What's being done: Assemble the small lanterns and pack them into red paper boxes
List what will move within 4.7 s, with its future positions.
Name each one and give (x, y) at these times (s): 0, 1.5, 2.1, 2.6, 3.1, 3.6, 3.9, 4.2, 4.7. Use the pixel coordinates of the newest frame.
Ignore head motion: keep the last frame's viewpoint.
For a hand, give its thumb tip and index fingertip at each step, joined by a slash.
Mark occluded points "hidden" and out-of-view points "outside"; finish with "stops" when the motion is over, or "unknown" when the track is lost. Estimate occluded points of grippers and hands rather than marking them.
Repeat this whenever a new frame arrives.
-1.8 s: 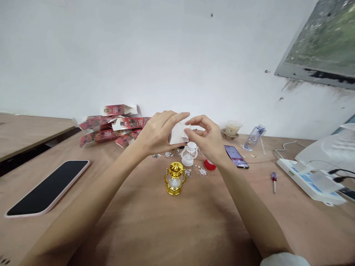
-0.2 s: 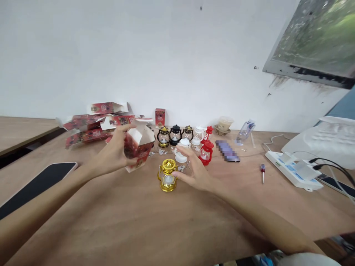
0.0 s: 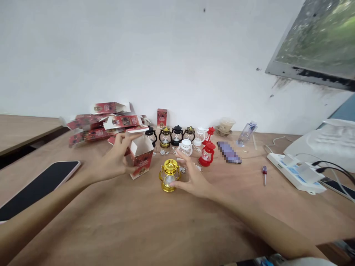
red paper box: (140, 156) (160, 178) (161, 177) (165, 175) (165, 184) (166, 183) (169, 178) (189, 86) (172, 116)
shiny gold lantern: (170, 176) (166, 153) (162, 163) (164, 170) (165, 179) hidden hidden hidden hidden
left hand: (140, 165)/(142, 136) (156, 184)/(154, 151) (157, 183)/(144, 150) (158, 190)/(157, 164) (159, 198)/(158, 167) (158, 198)/(157, 164) (161, 202)/(169, 173) (161, 196)/(166, 180) (161, 197)/(167, 182)
right hand: (171, 185)/(176, 150) (164, 160)/(167, 133) (160, 167)/(162, 165) (180, 154)/(173, 147) (165, 173)/(168, 140) (170, 191)/(155, 180) (172, 186)/(160, 168) (189, 98)/(197, 68) (168, 116)/(172, 109)

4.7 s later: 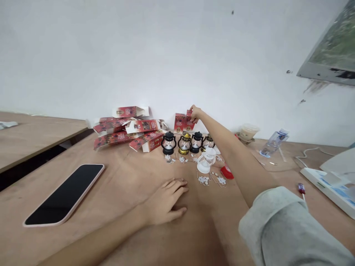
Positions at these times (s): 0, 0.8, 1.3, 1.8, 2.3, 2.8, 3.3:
white lantern: (206, 160) (206, 160) (207, 159) (170, 184) (168, 180) (178, 179) (179, 182)
right hand: (187, 120)/(191, 113) (208, 125)/(204, 115) (212, 158)/(205, 150) (189, 186)/(188, 176) (207, 181)/(203, 173) (207, 178)/(203, 177) (205, 180)/(202, 179)

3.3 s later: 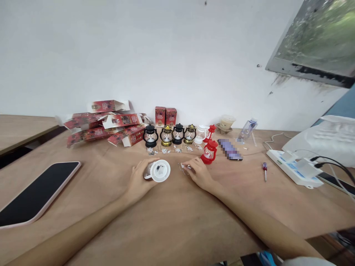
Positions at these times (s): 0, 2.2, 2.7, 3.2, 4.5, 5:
white lantern: (159, 171) (167, 175) (169, 175) (160, 162) (161, 171) (163, 175)
right hand: (185, 168)/(182, 167) (175, 190)/(170, 184) (177, 189)/(171, 183) (173, 190)/(173, 183) (187, 168)/(183, 167) (189, 166)/(186, 163)

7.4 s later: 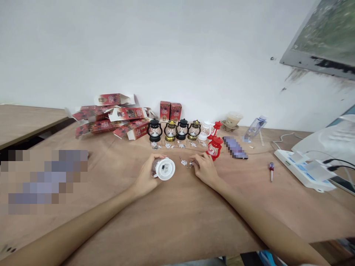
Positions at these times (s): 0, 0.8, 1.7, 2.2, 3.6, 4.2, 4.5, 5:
white lantern: (164, 168) (166, 171) (169, 173) (166, 170) (172, 179) (173, 181) (168, 169) (166, 165)
left hand: (168, 176)/(163, 160) (166, 176)/(166, 162) (173, 180)/(169, 164) (172, 177)/(165, 162) (172, 185)/(174, 169) (169, 183)/(174, 171) (169, 177)/(166, 163) (168, 173)/(164, 161)
right hand: (195, 163)/(190, 161) (187, 172)/(185, 173) (191, 167)/(188, 166) (192, 165)/(190, 157) (182, 179)/(186, 177) (179, 180)/(178, 173) (197, 160)/(195, 158) (187, 165)/(184, 163)

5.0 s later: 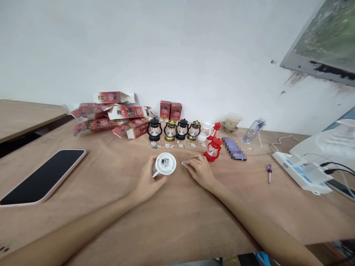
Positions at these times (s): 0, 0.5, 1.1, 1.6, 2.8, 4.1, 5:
white lantern: (165, 165) (169, 168) (172, 175) stops
small white battery cover: (184, 163) (187, 167) (177, 175) (180, 186) (177, 177) stops
left hand: (167, 173)/(164, 160) (169, 176)/(167, 162) (173, 179)/(173, 165) (173, 179)/(172, 165) (174, 180)/(174, 166) (173, 180)/(173, 166) (170, 179)/(175, 167)
right hand: (186, 165)/(183, 163) (191, 174)/(185, 172) (185, 183)/(177, 176) (181, 190)/(178, 183) (180, 184)/(177, 185) (181, 184)/(178, 185) (183, 182)/(179, 183)

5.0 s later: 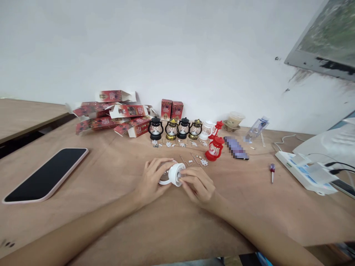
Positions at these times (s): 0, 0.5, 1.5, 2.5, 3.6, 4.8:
white lantern: (174, 174) (175, 178) (166, 167) (162, 166) (166, 172) (171, 179)
small white battery cover: (180, 175) (180, 178) (167, 168) (163, 167) (168, 173) hidden
thin wire handle: (183, 159) (183, 159) (183, 159) (183, 170) (182, 165) (182, 165)
left hand: (171, 178)/(176, 166) (171, 181)/(178, 167) (166, 173)/(167, 160) (164, 173)/(163, 161) (166, 176)/(166, 172) (171, 179)/(174, 178)
right hand: (184, 181)/(180, 182) (180, 182)/(179, 167) (193, 164)/(186, 161) (197, 169)/(188, 162) (190, 170)/(185, 170) (181, 178)/(184, 178)

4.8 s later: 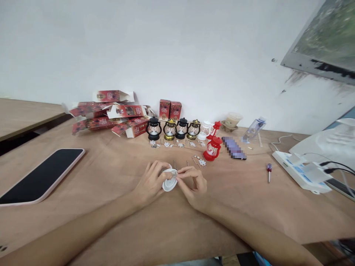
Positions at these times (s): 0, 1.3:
left hand: (169, 179)/(172, 178) (172, 181)/(175, 171)

